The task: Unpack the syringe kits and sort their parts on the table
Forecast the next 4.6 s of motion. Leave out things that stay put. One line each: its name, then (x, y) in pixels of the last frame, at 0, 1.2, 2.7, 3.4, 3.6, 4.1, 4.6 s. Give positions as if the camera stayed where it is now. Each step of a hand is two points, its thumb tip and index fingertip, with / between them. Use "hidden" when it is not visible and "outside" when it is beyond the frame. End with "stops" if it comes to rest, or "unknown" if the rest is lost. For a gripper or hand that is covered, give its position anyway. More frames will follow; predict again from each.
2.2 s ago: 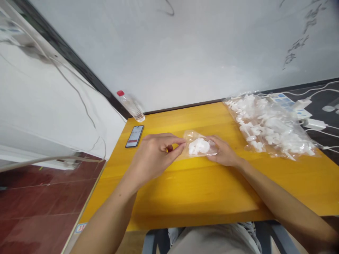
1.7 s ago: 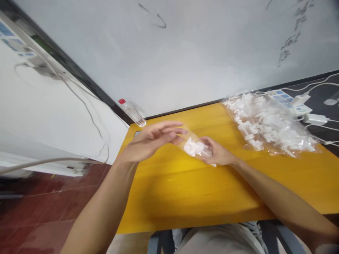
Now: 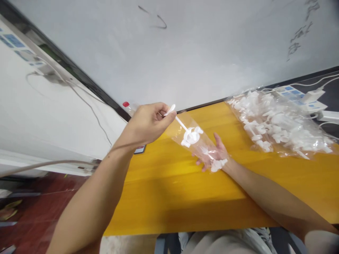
clear plastic kit bag: (199, 143) (219, 129) (219, 169) stops
clear syringe barrel: (203, 150) (165, 130) (194, 138) (200, 143) (200, 147) (202, 147) (207, 144)
white syringe plunger with cap: (188, 133) (146, 125) (185, 141) (191, 145) (192, 150) (195, 153) (189, 156)
left hand: (174, 112)/(167, 121) (125, 117)/(129, 122) (187, 145)/(180, 135) (188, 144)/(188, 141) (189, 143)/(190, 144) (192, 151)/(193, 147) (183, 147)/(180, 143)
right hand: (215, 134)/(191, 144) (223, 132)/(223, 127) (200, 129)/(212, 141) (207, 138)/(215, 147) (207, 142)/(215, 151) (208, 141)/(217, 149) (211, 139)/(217, 146)

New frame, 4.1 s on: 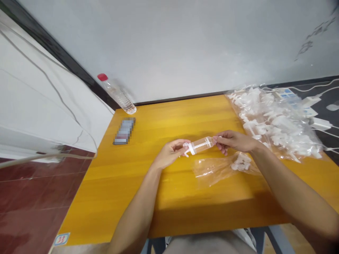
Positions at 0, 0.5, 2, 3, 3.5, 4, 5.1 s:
clear syringe barrel: (202, 145) (207, 141) (198, 133) (182, 148) (179, 141) (155, 118) (156, 113)
white syringe plunger with cap: (190, 148) (184, 151) (148, 116) stops
white nozzle tip: hidden hidden hidden (201, 144) (192, 136) (176, 115) (161, 110)
white coupler ring: hidden hidden hidden (198, 142) (191, 136) (173, 139) (173, 139)
left hand: (190, 149)/(191, 143) (177, 141)/(174, 136) (178, 127)/(169, 113) (181, 142)/(184, 150) (175, 140)/(177, 141) (157, 125)/(152, 120) (167, 129)/(163, 120)
right hand: (212, 139)/(219, 148) (213, 136)/(217, 144) (205, 123)/(212, 135) (197, 141)/(204, 149) (185, 127)/(201, 138) (172, 115)/(177, 115) (167, 112)/(166, 103)

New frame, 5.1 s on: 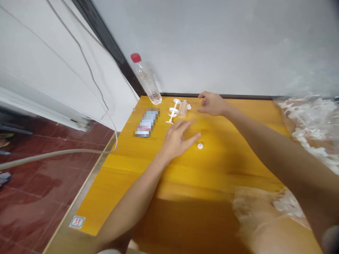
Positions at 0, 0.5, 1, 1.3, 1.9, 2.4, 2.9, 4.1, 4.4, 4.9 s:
clear plastic kit bag: (268, 210) (268, 210) (251, 200) (243, 195) (243, 171) (244, 158) (252, 154) (260, 152) (268, 150) (302, 165)
white coupler ring: (200, 146) (192, 114) stops
left hand: (198, 133)/(194, 122) (194, 114)/(192, 113) (218, 192)/(217, 188) (223, 210)/(221, 199) (233, 182)/(227, 172) (232, 170)/(225, 154) (227, 164)/(221, 156) (222, 162)/(223, 153) (221, 162)/(221, 153) (222, 164)/(220, 149)

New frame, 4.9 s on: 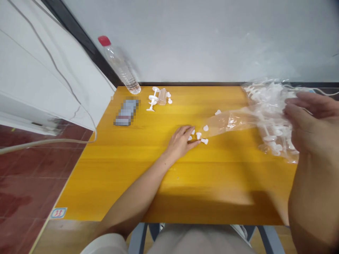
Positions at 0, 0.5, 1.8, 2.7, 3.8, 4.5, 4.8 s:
clear plastic kit bag: (241, 119) (230, 168) stops
white nozzle tip: (218, 112) (218, 112) (218, 112) (181, 99) (170, 103) stops
white nozzle tip: (199, 135) (199, 135) (199, 135) (199, 135) (163, 113) (162, 109) (163, 109)
white nozzle tip: (204, 141) (204, 141) (204, 141) (204, 141) (204, 141) (170, 111) (167, 109)
white nozzle tip: (193, 132) (192, 134) (185, 135) (168, 107) (167, 107) hidden hidden
white nozzle tip: (190, 138) (190, 136) (168, 99) (168, 101) (168, 101) hidden hidden
left hand: (198, 141)/(197, 128) (193, 139)/(196, 130) (173, 112)/(174, 106) (168, 111)/(167, 107) (163, 113)/(164, 111) (160, 113)/(160, 106) (178, 134)/(178, 127)

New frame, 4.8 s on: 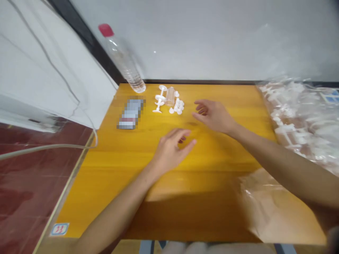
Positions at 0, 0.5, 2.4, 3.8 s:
clear plastic kit bag: (268, 201) (305, 215) outside outside
left hand: (195, 142)/(194, 134) outside/(310, 253) unknown
right hand: (197, 116)/(196, 107) (281, 163)/(272, 157) outside (230, 164)/(244, 132)

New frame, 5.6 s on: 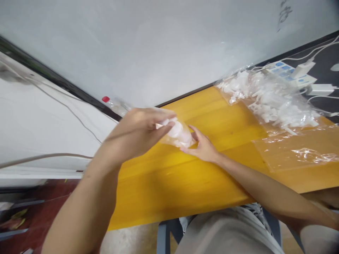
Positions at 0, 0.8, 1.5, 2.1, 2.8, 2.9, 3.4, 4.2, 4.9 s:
clear plastic kit bag: (176, 133) (214, 134) (222, 138) stops
clear syringe with white plunger: (177, 132) (161, 135) (179, 130) (179, 135) (176, 132) (176, 133) (173, 135) (164, 133) (161, 130)
white nozzle tip: hidden (177, 128) hidden hidden (187, 125) (187, 126) (184, 129) (172, 124) (173, 106)
left hand: (175, 120)/(172, 119) (150, 140)/(151, 142) (168, 134)/(169, 128) (175, 136)/(173, 133) (171, 136)/(170, 134) (169, 133)/(170, 135) (167, 134)/(167, 135) (159, 132)/(161, 136) (153, 132)/(153, 134)
right hand: (181, 149)/(185, 127) (236, 132)/(226, 127) (184, 116)/(196, 130) (184, 120)/(196, 132) (184, 122)/(193, 133) (184, 124)/(191, 134) (179, 125)/(190, 134) (165, 120)/(178, 123) (174, 107)/(178, 107)

